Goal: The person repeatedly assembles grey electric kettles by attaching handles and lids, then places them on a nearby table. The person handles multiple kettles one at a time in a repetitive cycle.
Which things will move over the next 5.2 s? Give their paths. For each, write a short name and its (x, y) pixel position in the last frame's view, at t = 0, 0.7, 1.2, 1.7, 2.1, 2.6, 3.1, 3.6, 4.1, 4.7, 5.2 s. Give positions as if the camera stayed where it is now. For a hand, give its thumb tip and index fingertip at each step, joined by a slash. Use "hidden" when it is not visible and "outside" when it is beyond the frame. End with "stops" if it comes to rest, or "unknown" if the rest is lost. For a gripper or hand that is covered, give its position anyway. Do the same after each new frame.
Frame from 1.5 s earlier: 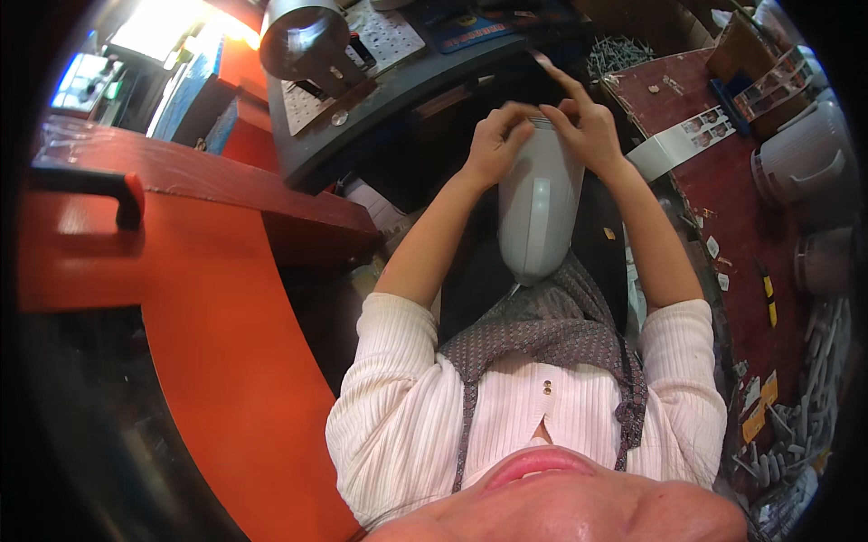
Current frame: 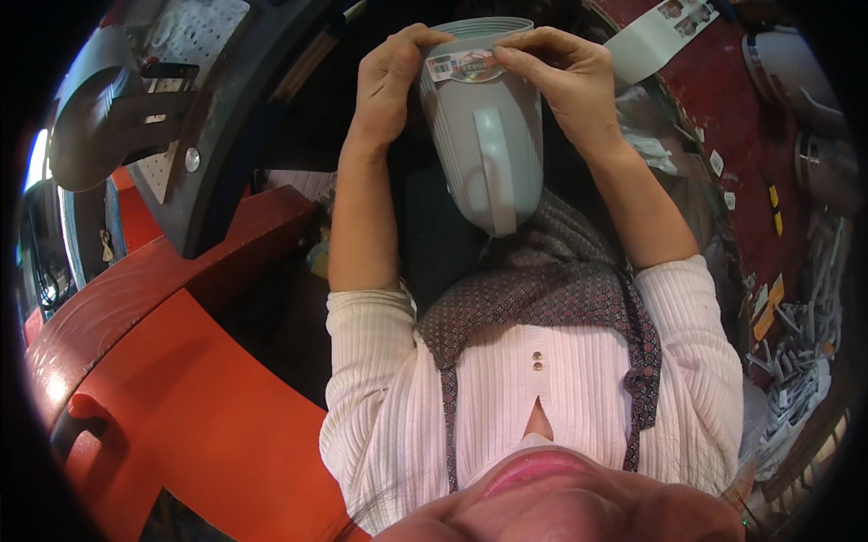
grey plastic kettle body: (484, 133) (488, 138) (504, 160) (608, 212) (461, 263) (612, 306) (562, 396) (543, 360) (564, 316) (505, 269) (456, 231)
yellow and black utility knife: (776, 209) (776, 209) (776, 209) (776, 209) (773, 199) (707, 247) (667, 369) (736, 333) (642, 378) (781, 207) (781, 207)
small printed sticker: (462, 65) (486, 58) (501, 84) hidden hidden hidden hidden hidden hidden hidden hidden
grey plastic sprue: hidden hidden hidden (345, 412) (145, 345) (644, 275) (604, 380) (604, 383) (604, 385) hidden hidden
left hand: (423, 51)/(455, 44) (459, 68)/(469, 50) (512, 94)/(486, 80) (268, 360)/(221, 210) (304, 405)/(182, 250) (608, 335)/(660, 160) (570, 424)/(655, 272) (609, 372)/(689, 284) (603, 362)/(613, 361) unknown
right hand: (502, 57)/(497, 48) (519, 47)/(525, 19) (529, 80)/(531, 19) (755, 173)/(704, 140) (767, 202)/(781, 196) (715, 280)/(711, 255) (675, 370)/(676, 368) (647, 325)/(655, 310) (612, 349)/(612, 368) (749, 224)/(760, 210) (649, 212)/(649, 206)

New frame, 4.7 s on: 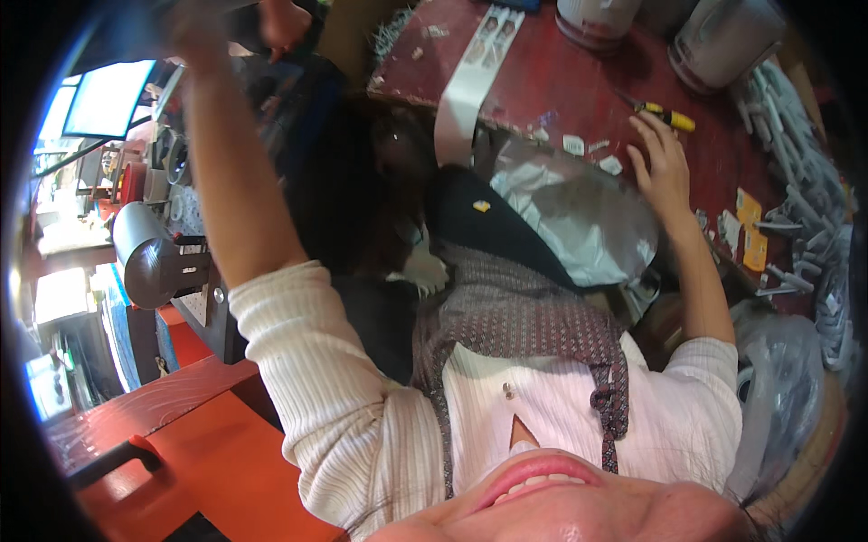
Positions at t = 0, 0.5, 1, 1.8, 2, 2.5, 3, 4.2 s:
grey plastic kettle body: (413, 293) (381, 281) (423, 273) (428, 299) (437, 294) (401, 296) (315, 101) (148, 272)
grey plastic kettle body: (145, 253) (145, 253) (145, 253) (145, 253) (145, 253) (145, 253) (145, 253) (158, 365)
left hand: (220, 23)/(200, 39) (329, 309)/(319, 320) (415, 287)/(396, 292) (470, 304)/(348, 275) (478, 299)/(368, 278) (416, 298)/(384, 298) (179, 337)/(176, 321) (194, 351)/(177, 358)
right hand: (634, 151)/(632, 130) (584, 207)/(585, 201) (566, 201)/(572, 200) (458, 304)/(451, 300) (472, 291)/(461, 290) (489, 323)/(444, 296) (382, 128)/(358, 98) (189, 282)/(141, 262)

